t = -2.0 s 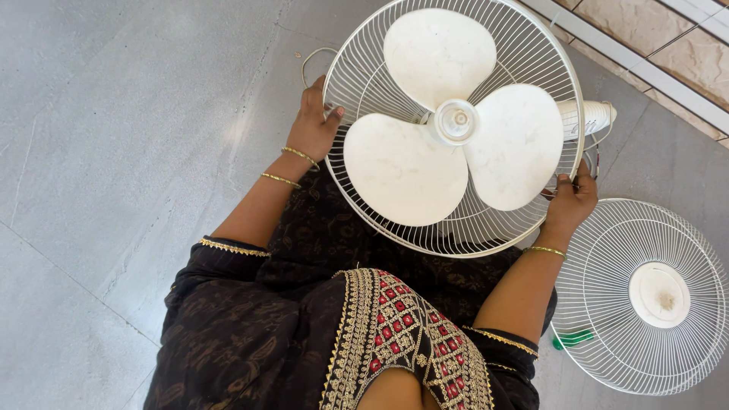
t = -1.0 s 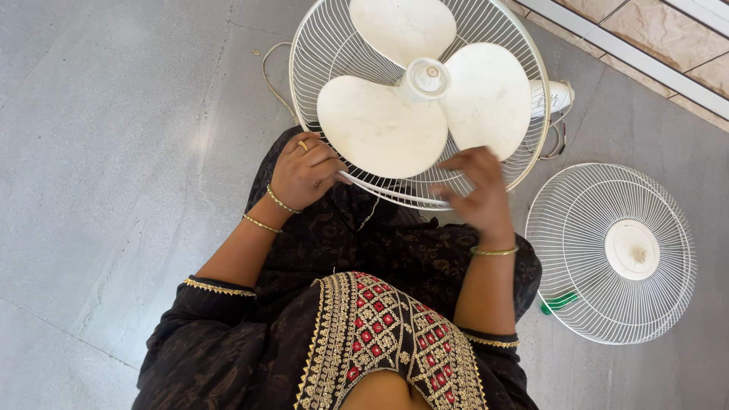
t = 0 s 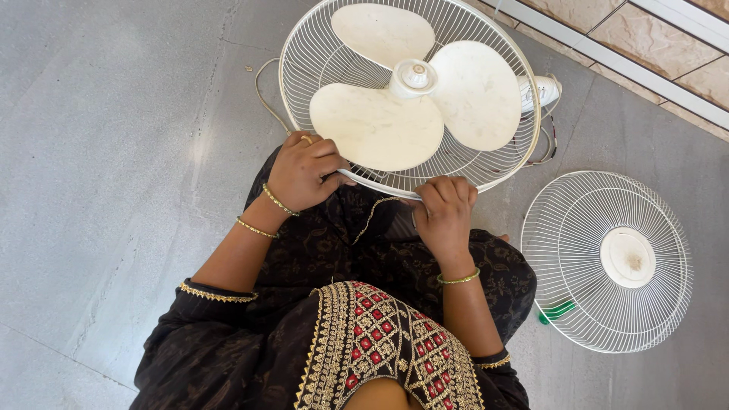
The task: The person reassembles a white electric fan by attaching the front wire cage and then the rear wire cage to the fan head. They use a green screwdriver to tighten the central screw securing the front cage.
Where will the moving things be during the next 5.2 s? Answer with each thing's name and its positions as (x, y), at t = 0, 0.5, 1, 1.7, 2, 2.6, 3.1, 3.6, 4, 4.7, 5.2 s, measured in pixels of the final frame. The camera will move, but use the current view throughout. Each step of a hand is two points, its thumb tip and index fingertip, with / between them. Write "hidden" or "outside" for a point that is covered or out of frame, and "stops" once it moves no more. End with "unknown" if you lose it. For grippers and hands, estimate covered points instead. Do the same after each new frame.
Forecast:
white electric fan with blades and rear cage: (412, 83) (415, 81) (421, 70) (431, 72) (432, 77) (435, 79) (428, 101) (420, 97) (430, 97) (430, 101) (423, 102)
left hand: (349, 181)/(341, 172) (381, 192)/(377, 185) (387, 183)/(382, 174) (400, 193)/(391, 177) (399, 201)/(398, 182) (390, 190)/(412, 187) (405, 233)/(428, 226) (386, 230)/(404, 230) (343, 176)/(324, 151) (305, 123)/(314, 104) (305, 98)/(296, 104)
right hand: (416, 200)/(418, 195) (417, 200)/(424, 193) (426, 188)/(428, 188) (480, 163)/(484, 180) (530, 156)/(526, 152) (539, 161)/(525, 151) (533, 158)/(539, 144) (514, 162)/(532, 139) (520, 168)/(535, 143) stops

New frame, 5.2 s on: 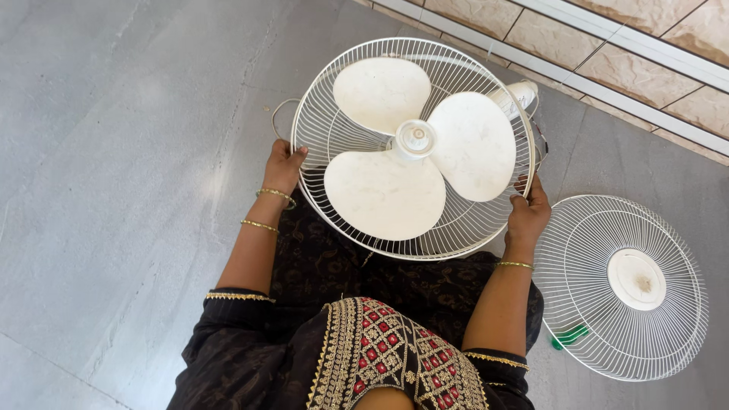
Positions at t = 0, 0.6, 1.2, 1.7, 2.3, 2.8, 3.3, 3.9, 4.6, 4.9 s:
white electric fan with blades and rear cage: (416, 140) (412, 146) (408, 138) (409, 138) (405, 144) (405, 142) (405, 143) (402, 143) stops
left hand: (307, 144)/(300, 149) (312, 109)/(300, 115) (329, 57)/(320, 72) (349, 46)/(338, 60) (340, 53)/(325, 73) (340, 50)/(334, 61) (337, 50)/(331, 56) (329, 54)/(325, 66) (323, 56)/(319, 67) (320, 61)/(315, 72)
right hand: (513, 199)/(526, 172) (513, 200)/(526, 172) (525, 184)/(528, 173) (526, 187)/(524, 176) (522, 192)/(516, 184) (518, 186)/(515, 183) (521, 186)/(518, 187) (520, 182)/(520, 175) (506, 182)/(520, 170) (507, 185)/(519, 169)

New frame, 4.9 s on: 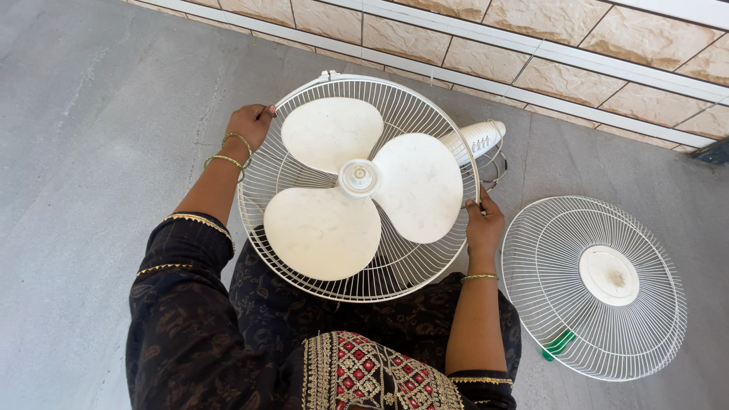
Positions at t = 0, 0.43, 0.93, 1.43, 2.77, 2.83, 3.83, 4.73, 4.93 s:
white electric fan with blades and rear cage: (359, 179) (367, 177) (373, 174) (375, 167) (376, 166) (377, 167) (363, 147) (367, 140) (368, 139)
left hand: (272, 108)/(271, 119) (274, 115)/(268, 130) (271, 122)/(266, 132) (264, 195)/(262, 204) (326, 263)/(310, 252) (326, 263)/(310, 253) (336, 234)/(319, 233) (336, 219)/(314, 214) (338, 217)/(315, 211)
right hand: (468, 202)/(477, 185) (474, 202)/(481, 185) (477, 203)/(484, 188) (479, 204)/(487, 188) (480, 202)/(483, 189) (481, 201)/(483, 190) (459, 196)/(465, 185) (449, 203)/(455, 200) (452, 200)/(458, 198)

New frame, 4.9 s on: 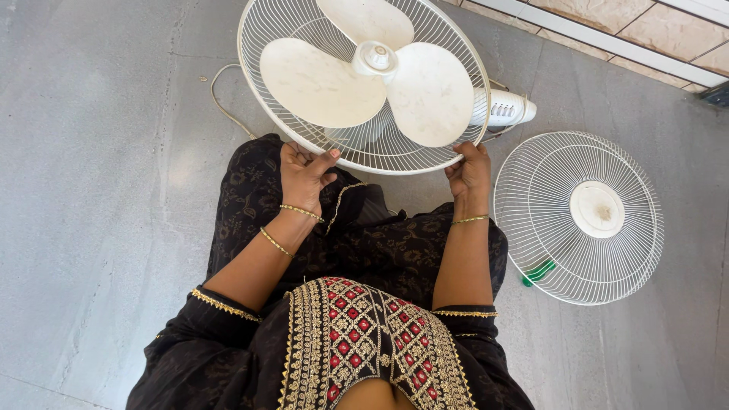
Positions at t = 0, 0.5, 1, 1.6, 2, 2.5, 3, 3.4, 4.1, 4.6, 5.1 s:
white electric fan with blades and rear cage: (375, 63) (376, 57) (386, 61) (396, 65) (398, 67) (397, 65) (400, 76) (398, 69) (390, 63) (388, 61) (377, 63)
left hand: (337, 150)/(311, 143) (336, 114)/(312, 110) (379, 125)/(362, 126) (367, 132)/(341, 114) (361, 123)/(380, 112) (391, 118)/(407, 98) (415, 92)/(413, 81) (393, 79)/(415, 61) (415, 90)/(388, 71) (423, 93)/(381, 75) (366, 80)/(316, 75)
right hand: (458, 142)/(464, 141) (434, 142)/(480, 124) (411, 149)/(423, 140) (419, 146)/(430, 141) (416, 147)/(435, 132) (429, 132)/(448, 117) (431, 96)/(442, 80) (430, 85)/(444, 71) (442, 98)/(458, 83) (442, 96)/(457, 89) (437, 92)/(453, 86)

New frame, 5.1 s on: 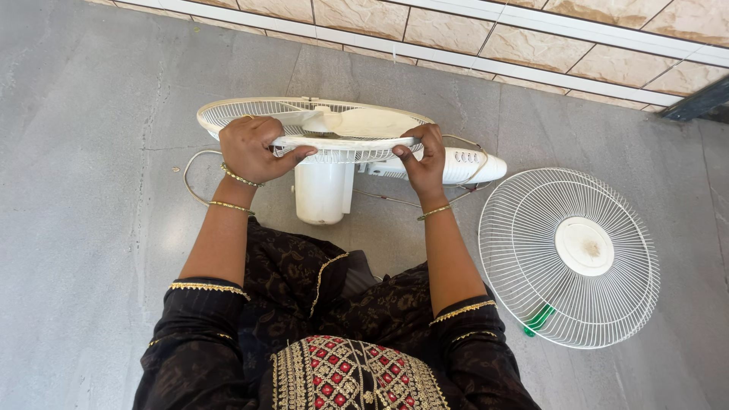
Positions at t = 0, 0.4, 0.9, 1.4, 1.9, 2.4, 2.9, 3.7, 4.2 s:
white electric fan with blades and rear cage: (328, 133) (323, 135) (325, 134) (320, 142) (329, 149) (323, 150) (325, 146) (376, 171) (372, 188)
left hand: (319, 151)/(272, 153) (309, 150)/(259, 150) (314, 154)/(270, 141) (322, 156)/(284, 146) (351, 171)/(340, 153) (349, 167)/(326, 151) (315, 169)/(289, 153) (395, 302)/(380, 293) (328, 196)/(318, 161)
right hand: (389, 148)/(403, 140) (387, 147)/(404, 143) (379, 158)/(400, 143) (391, 154)/(409, 150) (359, 162)/(375, 155) (361, 157)/(379, 158) (362, 165)/(382, 164) (465, 190)/(471, 190) (459, 171)/(466, 167)

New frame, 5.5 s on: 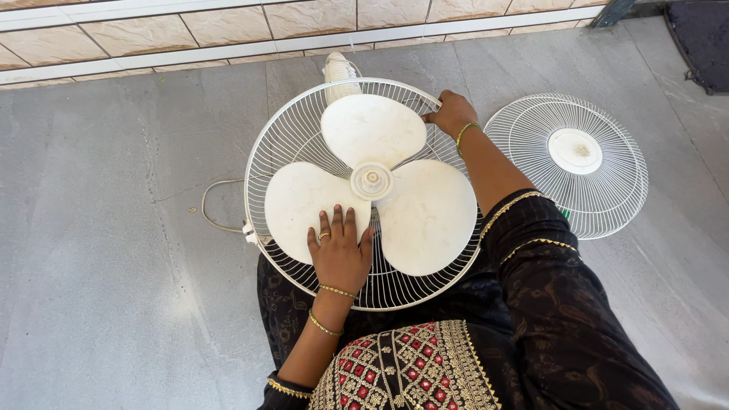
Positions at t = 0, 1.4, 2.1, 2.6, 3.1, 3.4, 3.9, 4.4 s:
white electric fan with blades and rear cage: (371, 181) (372, 167) (365, 166) (358, 159) (367, 163) (372, 163) (365, 166) (337, 174)
left hand: (369, 230)/(348, 210) (377, 264)/(353, 225) (395, 273)/(382, 233) (416, 284)/(411, 242) (459, 296)/(459, 244) (430, 270)/(430, 254) (335, 242)/(323, 223) (236, 232)/(215, 220)
right hand: (419, 122)/(440, 105) (404, 90)/(425, 84) (386, 91)/(405, 79) (432, 115)/(457, 99) (431, 112)/(447, 105) (446, 123)/(458, 117) (454, 165)/(478, 142) (408, 211)/(400, 177)

